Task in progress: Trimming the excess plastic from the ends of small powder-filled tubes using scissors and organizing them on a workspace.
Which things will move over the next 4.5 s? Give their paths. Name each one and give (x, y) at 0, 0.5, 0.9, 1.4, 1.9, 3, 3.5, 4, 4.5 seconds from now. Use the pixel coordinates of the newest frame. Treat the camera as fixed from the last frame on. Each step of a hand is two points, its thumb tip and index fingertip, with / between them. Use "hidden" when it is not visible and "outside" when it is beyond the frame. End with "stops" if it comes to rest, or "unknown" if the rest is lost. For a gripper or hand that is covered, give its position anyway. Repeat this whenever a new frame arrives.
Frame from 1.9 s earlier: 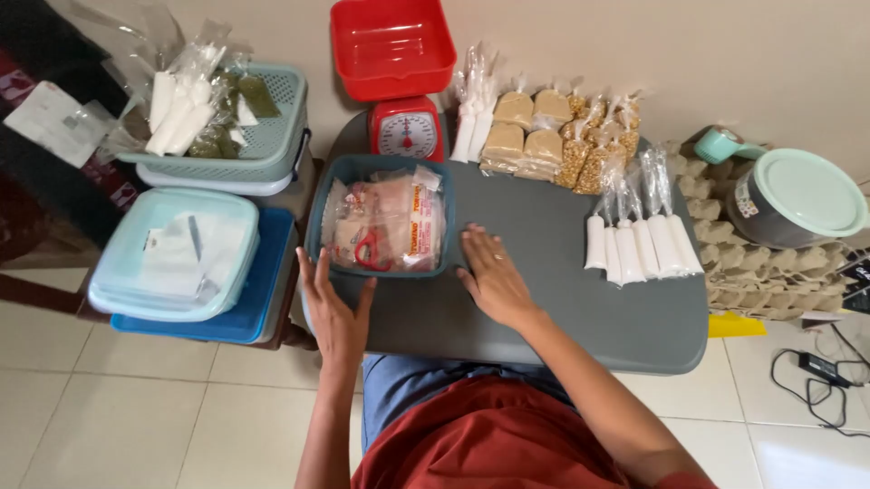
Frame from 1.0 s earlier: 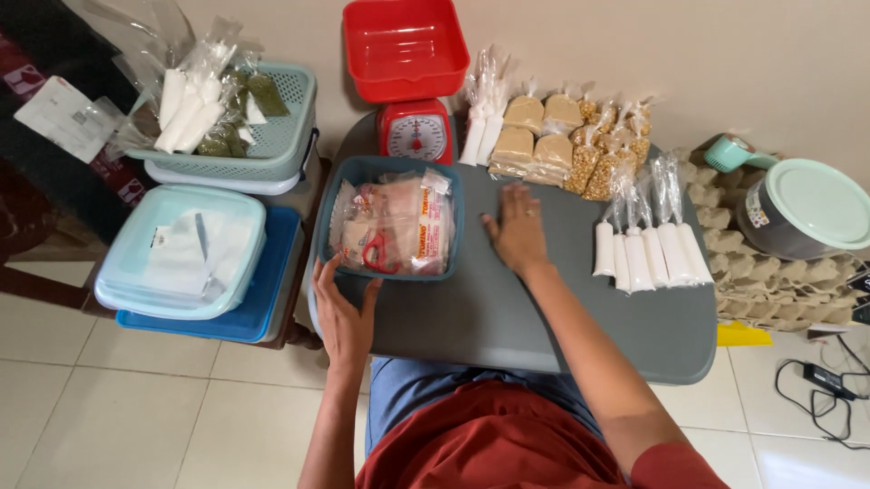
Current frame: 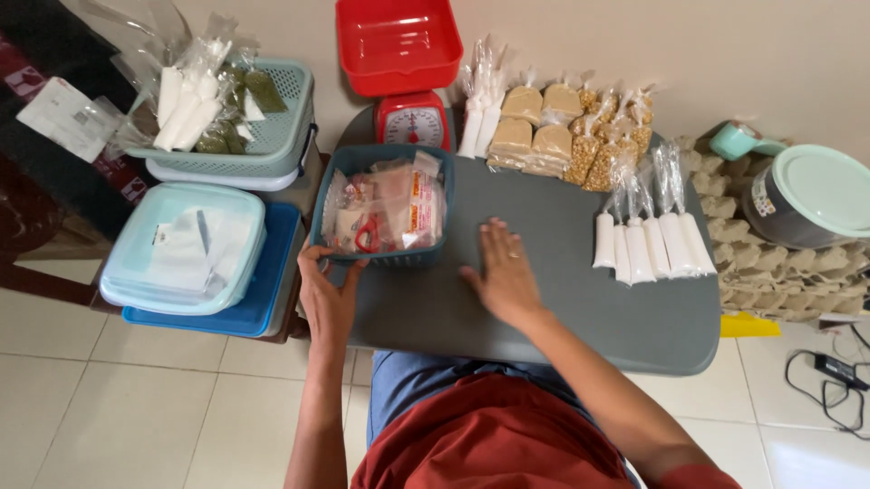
dark teal basket of plastic packets: (385, 204) (405, 196) (417, 202) (417, 200) (419, 201) stops
left hand: (365, 256)/(327, 252) (388, 245)/(348, 238) (395, 249)/(358, 239) (401, 251)/(363, 242) (403, 254)/(364, 244) (395, 327)/(377, 272) (347, 305)/(319, 266) (386, 335)/(381, 278) (354, 298)/(349, 266)
right hand: (458, 272)/(482, 230) (369, 308)/(377, 262) (343, 318)/(341, 301) (465, 298)/(468, 284) (391, 333)/(405, 278) (374, 290)/(349, 268) (362, 299)/(344, 260) (378, 302)/(346, 263) (402, 325)/(359, 283)

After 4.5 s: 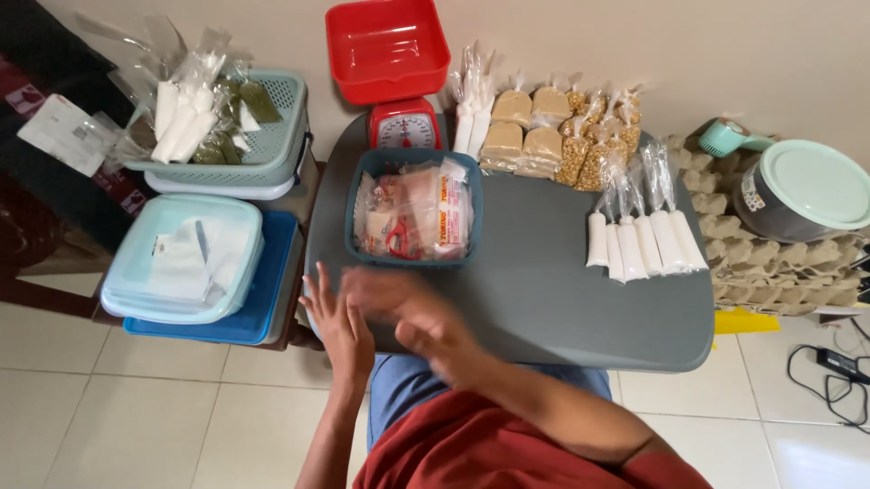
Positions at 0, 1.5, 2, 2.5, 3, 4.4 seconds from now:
white powder-filled plastic tube: (597, 238) (604, 238) (588, 224) (553, 234) (545, 231) (555, 262)
left hand: (349, 301)/(344, 270) (451, 276)/(454, 251) (506, 227)/(505, 199) (503, 227)/(491, 207) (545, 240)/(534, 222) (559, 233)/(560, 228)
right hand: (394, 324)/(352, 285) (598, 231)/(606, 221) (570, 249)/(578, 229) (538, 241)/(547, 217) (562, 216)/(564, 208) (565, 210)/(560, 216)

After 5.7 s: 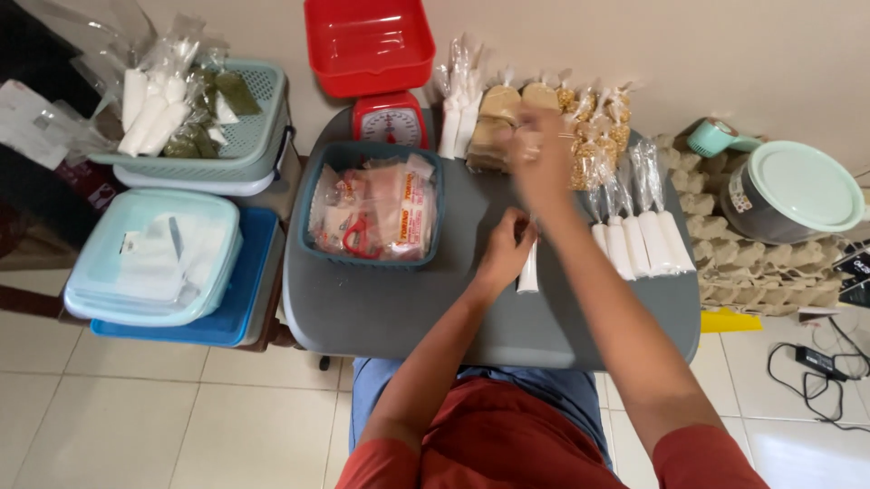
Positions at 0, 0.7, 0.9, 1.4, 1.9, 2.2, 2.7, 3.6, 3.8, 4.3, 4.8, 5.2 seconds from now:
red-handled scissors: (357, 234) (342, 218) (341, 209) (507, 175) (571, 242) (564, 240) (569, 234) stops
left hand: (531, 226)/(529, 224) (537, 227)/(531, 225) (536, 224)/(532, 224) (529, 225)/(525, 221) (522, 219)/(522, 217) (523, 217)/(523, 217) (527, 222)/(525, 192) (361, 305)/(346, 272) (323, 305)/(343, 286) (334, 300)/(339, 287) (461, 308)/(466, 295) (541, 230)/(524, 224)
right hand: (501, 129)/(521, 109) (331, 235)/(343, 230) (331, 194)/(338, 204) (550, 153)/(544, 161) (578, 243)/(583, 244) (567, 248)/(581, 236) (522, 260)/(539, 230) (521, 258)/(532, 239) (521, 258)/(533, 239) (543, 251)/(541, 241) (572, 237)/(574, 228) (570, 230)/(568, 228)

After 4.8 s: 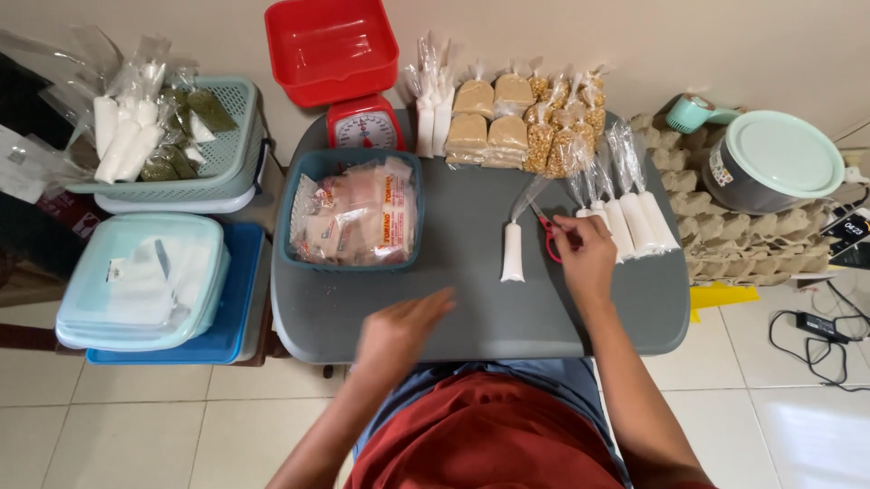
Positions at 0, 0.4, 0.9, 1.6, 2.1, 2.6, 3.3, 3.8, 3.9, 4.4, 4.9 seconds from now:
white powder-filled plastic tube: (513, 251) (514, 261) (511, 256) (514, 265) (516, 268) (516, 269) (516, 265) (510, 254) (507, 248) (504, 211) (497, 217)
left hand: (447, 310)/(451, 296) (526, 224)/(509, 219) (510, 217)/(507, 211) (519, 226)/(498, 219) (520, 230)/(504, 220) (519, 233)/(506, 222) (519, 227)/(502, 219) (513, 214)/(494, 210) (505, 207)/(490, 205) (499, 200)/(478, 178) (492, 200)/(497, 194)
right hand: (556, 229)/(557, 220) (552, 222)/(550, 220) (506, 202)/(502, 202) (518, 192)/(509, 195) (526, 190)/(509, 192) (526, 187)/(507, 201) (519, 144)/(517, 174) (512, 129)/(502, 160) (516, 133)/(495, 150) (489, 221)/(488, 222) (483, 236)/(485, 236)

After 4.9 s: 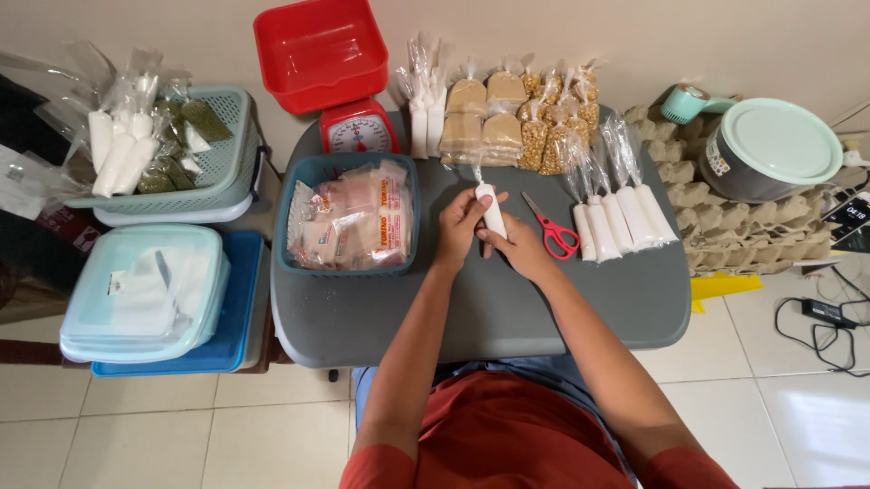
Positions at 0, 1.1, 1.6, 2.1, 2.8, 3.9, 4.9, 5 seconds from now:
white powder-filled plastic tube: (491, 213) (484, 219) (482, 218) (486, 205) (481, 220) (492, 240) stops
left hand: (485, 196)/(490, 190) (486, 190)/(498, 195) (491, 195)/(496, 194) (504, 209)/(497, 186) (481, 189)/(495, 190) (500, 206)/(506, 207) stops
right hand: (477, 232)/(479, 232) (476, 231)/(483, 237) (479, 239)/(488, 233) (478, 237)/(479, 222) (474, 248)/(483, 231) (499, 188)/(485, 191) (511, 122)/(497, 139) (510, 119)/(497, 138)

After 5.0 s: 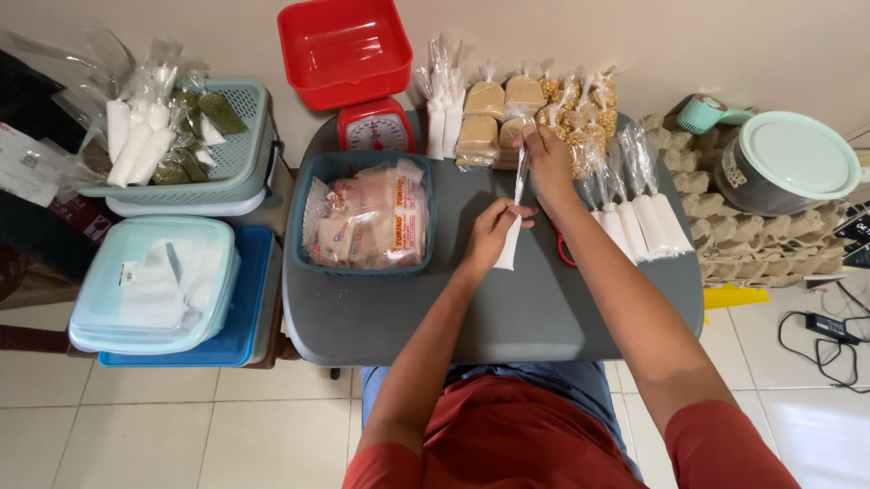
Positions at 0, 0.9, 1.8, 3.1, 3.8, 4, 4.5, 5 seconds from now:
red-handled scissors: (564, 246) (557, 229) (558, 220) (544, 189) (555, 199) (563, 213) (559, 221) (560, 207)
clear plastic offcut: hidden hidden hidden hidden (503, 164) (521, 172) (341, 13) hidden
left hand: (516, 208)/(526, 212) (506, 206)/(495, 200) (501, 204)/(512, 188) (503, 202)/(515, 167) (498, 190)/(509, 165) (523, 192)/(530, 184) (337, 38)/(343, 28) (410, 42)/(384, 11)
right hand: (530, 124)/(515, 143) (572, 249)/(580, 241) (581, 243)/(580, 224) (556, 195)/(560, 189) (561, 212)/(565, 188) (561, 223)/(559, 205) (559, 229)/(556, 216) (502, 236)/(522, 215)

